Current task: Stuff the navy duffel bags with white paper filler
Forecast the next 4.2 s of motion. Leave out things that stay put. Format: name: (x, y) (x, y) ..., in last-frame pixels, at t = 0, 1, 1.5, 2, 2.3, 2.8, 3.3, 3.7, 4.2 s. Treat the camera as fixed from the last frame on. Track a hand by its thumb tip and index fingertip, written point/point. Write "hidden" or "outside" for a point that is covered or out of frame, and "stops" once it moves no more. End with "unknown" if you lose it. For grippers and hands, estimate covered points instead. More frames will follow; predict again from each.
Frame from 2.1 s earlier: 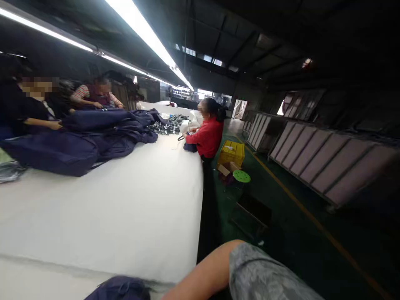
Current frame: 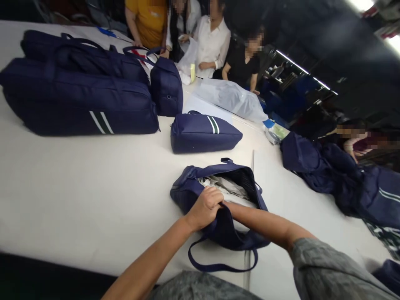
navy duffel bag: (220, 207) (224, 212) (215, 215) (206, 209) (199, 209) (191, 204) (200, 214) (210, 199) (210, 199)
crumpled white paper filler: hidden (225, 189) (227, 202) (217, 212) (210, 213) (205, 217) (218, 252) (231, 196) hidden
left hand: (220, 202)/(220, 208) (222, 202)/(222, 207) (218, 216)/(220, 225) (216, 236)/(214, 242) (215, 255)/(209, 257) (211, 183)/(222, 172) (202, 242)/(220, 235) (197, 122)/(194, 116) (193, 143)/(196, 137)

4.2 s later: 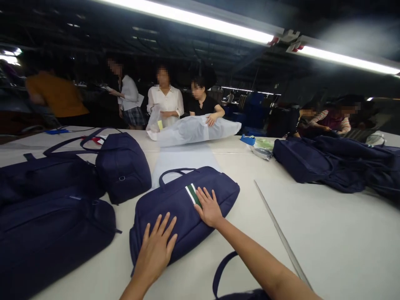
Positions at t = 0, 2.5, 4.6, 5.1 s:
navy duffel bag: (247, 295) outside outside outside

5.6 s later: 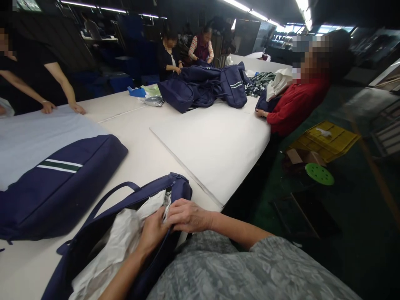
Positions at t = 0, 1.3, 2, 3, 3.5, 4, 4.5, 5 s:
navy duffel bag: (122, 242) (123, 255) (139, 251) (137, 243) (142, 217) (133, 233) (98, 279) (116, 256)
crumpled white paper filler: (119, 246) (104, 247) (110, 261) (110, 261) (110, 261) (110, 261) (110, 261) (125, 250)
left hand: (170, 218)/(171, 216) (72, 250)/(49, 243) (92, 284)/(112, 254) (105, 222)/(126, 203) (104, 222)/(128, 203) (105, 223)/(128, 205) (83, 241)/(97, 216) (160, 212)/(169, 202)
right hand: (169, 229)/(168, 227) (139, 219)/(130, 210) (169, 186)/(177, 182) (169, 185)/(170, 177) (168, 181)/(167, 180) (165, 182)/(166, 182) (142, 186)/(150, 185) (156, 196)/(160, 196)

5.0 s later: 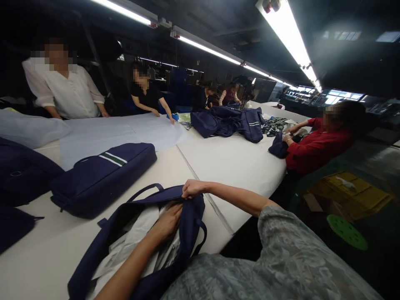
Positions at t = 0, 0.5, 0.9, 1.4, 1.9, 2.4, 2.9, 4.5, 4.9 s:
navy duffel bag: (144, 242) (157, 223) (164, 210) (158, 232) (152, 238) (151, 231) (153, 238) (144, 253) (143, 252)
crumpled white paper filler: (141, 246) (139, 236) (139, 236) (139, 236) (139, 236) (139, 236) (139, 236) (162, 232) (159, 226)
left hand: (181, 216)/(189, 209) (184, 194)/(188, 191) (187, 188)/(189, 191) (185, 193)/(187, 198) (162, 206)/(163, 215) (149, 210)/(149, 222) (176, 206)/(180, 210) outside outside
right hand: (183, 198)/(186, 199) (188, 190)/(190, 192) (198, 187)/(189, 185) (198, 209)/(188, 193) (185, 213)/(181, 194) (179, 209)/(178, 194) (192, 203)/(183, 198) outside (85, 292)/(78, 283)

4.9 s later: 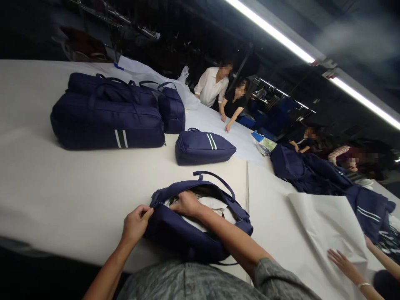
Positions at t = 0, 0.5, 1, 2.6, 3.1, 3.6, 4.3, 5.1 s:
navy duffel bag: (199, 221) (196, 221) (190, 218) (191, 217) (197, 205) (191, 197) (192, 194) (224, 202)
crumpled white paper filler: (203, 210) (198, 212) (203, 220) hidden (207, 205) (200, 196) (208, 197) (208, 197)
left hand: (154, 208)/(152, 212) (148, 207)/(146, 208) (183, 213)/(188, 210) (159, 201)/(180, 186) (175, 183)/(186, 172) (170, 183)/(183, 177) (234, 195)/(227, 192) (240, 213)/(239, 214)
right hand: (168, 207)/(167, 198) (173, 215)/(170, 202) (197, 218)/(194, 209) unknown

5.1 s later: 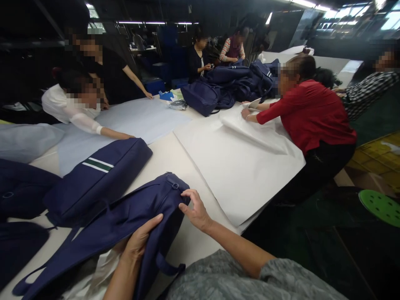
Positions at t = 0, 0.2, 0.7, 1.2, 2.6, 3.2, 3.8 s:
navy duffel bag: (122, 246) (115, 256) (128, 266) (128, 263) (152, 256) (151, 245) (144, 239)
left hand: (165, 216)/(171, 213) (160, 233)/(167, 228) (177, 238)/(176, 247) (157, 246)/(157, 254) outside (149, 247)/(149, 224) (144, 243)/(147, 218)
right hand: (179, 206)/(180, 195) (174, 233)/(178, 200) (184, 238)/(186, 223) (172, 246)/(180, 237) (165, 269)/(150, 259) (164, 241)/(157, 224) (170, 222)/(167, 205)

